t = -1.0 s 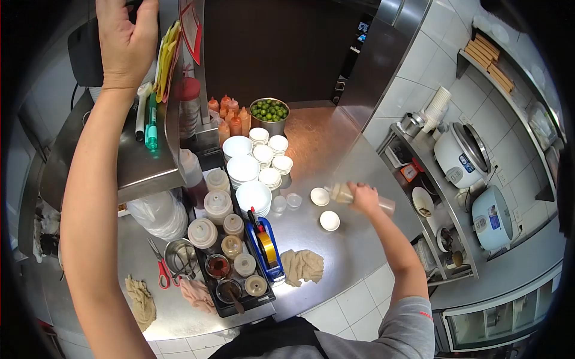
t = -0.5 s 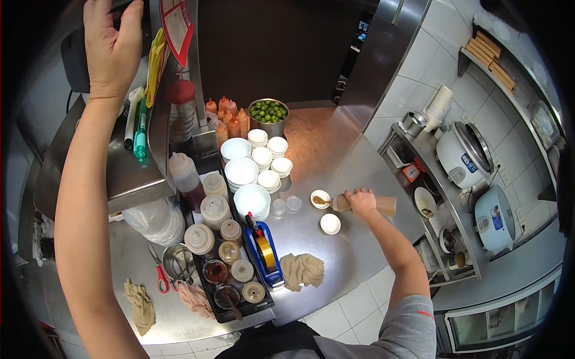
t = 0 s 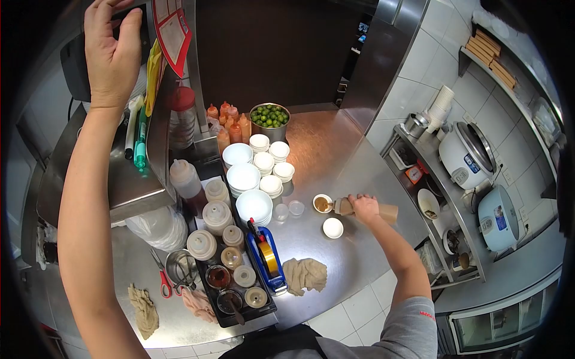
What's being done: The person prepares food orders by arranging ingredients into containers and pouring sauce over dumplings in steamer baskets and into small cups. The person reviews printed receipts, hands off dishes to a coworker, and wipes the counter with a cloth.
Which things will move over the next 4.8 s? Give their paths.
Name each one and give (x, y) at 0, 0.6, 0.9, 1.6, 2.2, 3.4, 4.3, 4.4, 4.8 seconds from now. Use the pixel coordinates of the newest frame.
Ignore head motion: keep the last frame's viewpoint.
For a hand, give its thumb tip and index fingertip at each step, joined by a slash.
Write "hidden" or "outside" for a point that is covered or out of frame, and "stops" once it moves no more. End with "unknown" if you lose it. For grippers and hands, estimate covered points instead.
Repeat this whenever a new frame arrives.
squeeze bottle of brown sauce: (366, 210) (379, 232) (378, 233) (372, 227) (231, 144) hidden hidden hidden hidden
right hand: (355, 211)/(352, 201) (369, 240)/(365, 221) (367, 240)/(363, 223) (363, 236)/(360, 214) (222, 153)/(239, 127) (252, 346)/(248, 343) (188, 336)/(184, 334) stops

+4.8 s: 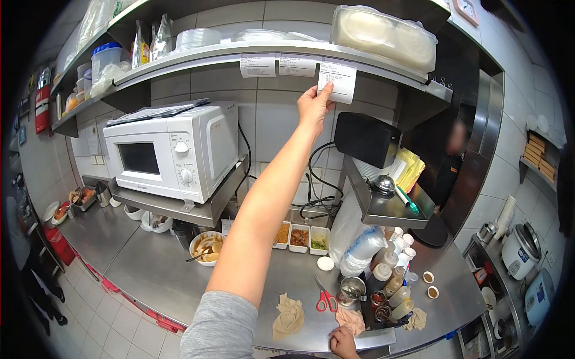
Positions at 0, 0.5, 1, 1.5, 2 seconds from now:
beige wiping cloth: (288, 316) (288, 316) (288, 316) (286, 314) (342, 317)
left hand: (332, 83)/(329, 84) (270, 70)/(278, 71) (263, 163)/(279, 157) (254, 312)/(259, 308) (256, 312)/(262, 309)
right hand: (335, 338)/(333, 336) (335, 338)/(333, 336) (336, 337)/(335, 335) (287, 321)/(287, 310) (338, 329)/(342, 315)

